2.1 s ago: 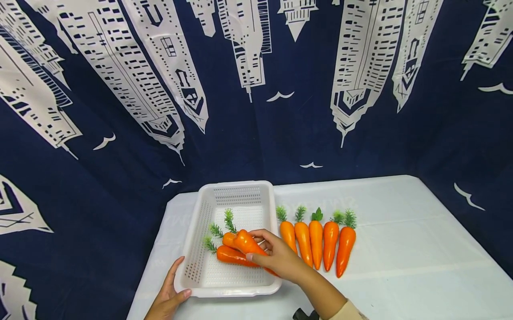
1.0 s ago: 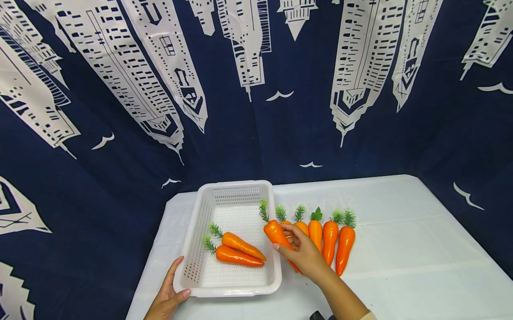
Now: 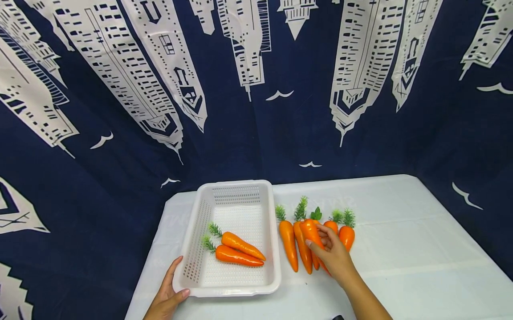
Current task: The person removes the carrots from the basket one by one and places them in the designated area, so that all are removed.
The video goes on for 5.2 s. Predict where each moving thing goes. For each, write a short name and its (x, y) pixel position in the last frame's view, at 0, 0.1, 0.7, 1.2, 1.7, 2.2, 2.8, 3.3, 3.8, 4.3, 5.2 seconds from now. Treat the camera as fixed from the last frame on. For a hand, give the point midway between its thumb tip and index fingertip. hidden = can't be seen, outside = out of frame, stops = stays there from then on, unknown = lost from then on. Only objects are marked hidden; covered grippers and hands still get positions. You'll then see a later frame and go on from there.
orange toy carrot: (315, 240) (318, 240) (343, 246) (357, 250) stops
right hand: (315, 231) (318, 231) (344, 233) (361, 236) (367, 238) (370, 242) (372, 243) (377, 241) (369, 237) (350, 236) (330, 239)

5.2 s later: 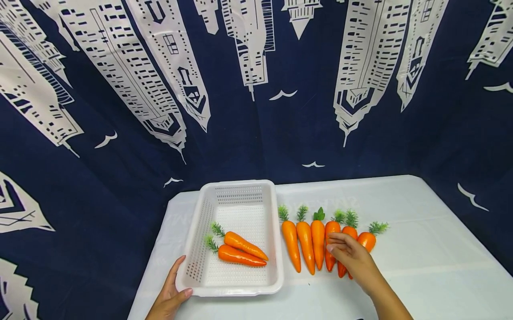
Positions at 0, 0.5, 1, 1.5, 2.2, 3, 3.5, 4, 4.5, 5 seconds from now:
right hand: (333, 239) (319, 243) (304, 245) (294, 246) (277, 250) (256, 250) (249, 244) (240, 240) (233, 242) (229, 250)

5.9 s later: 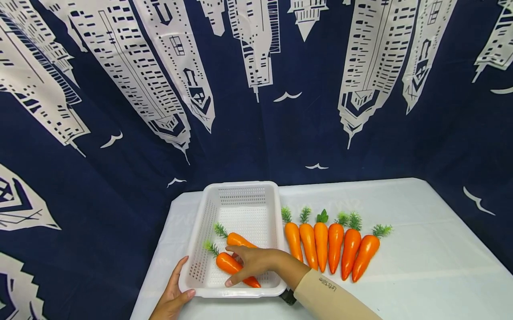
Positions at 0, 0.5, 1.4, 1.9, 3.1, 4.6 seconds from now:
thick dark orange toy carrot: (234, 268) (232, 281) (230, 279) (232, 279) (235, 254) (253, 243)
right hand: (232, 266) (231, 278) (233, 280) (233, 279) (236, 253) (252, 241)

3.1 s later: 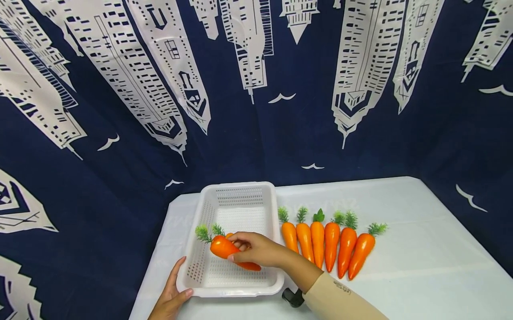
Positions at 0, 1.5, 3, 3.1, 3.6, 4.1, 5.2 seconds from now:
thick dark orange toy carrot: (231, 252) (248, 242) (270, 243) (272, 243) (280, 243) (292, 243) (317, 244)
right hand: (233, 253) (248, 240) (271, 239) (273, 239) (282, 238) (293, 238) (318, 237)

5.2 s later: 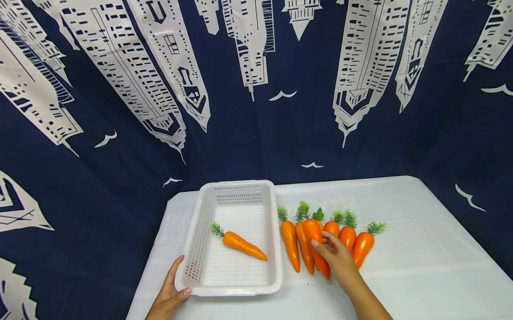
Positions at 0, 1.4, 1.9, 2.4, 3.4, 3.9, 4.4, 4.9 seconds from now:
thick dark orange toy carrot: (317, 244) (351, 251) (369, 252) (378, 255) (378, 257) (383, 254) (376, 257) (374, 258)
right hand: (318, 236) (355, 244) (375, 245) (389, 248) (388, 250) (394, 248) (388, 251) (389, 255)

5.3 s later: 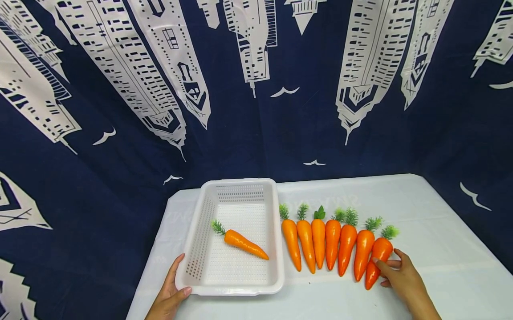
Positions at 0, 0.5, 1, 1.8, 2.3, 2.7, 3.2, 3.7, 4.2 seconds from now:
right hand: (392, 253) (396, 250) (393, 241) (367, 242) (349, 242) (336, 245) (319, 250) (301, 254) (286, 256)

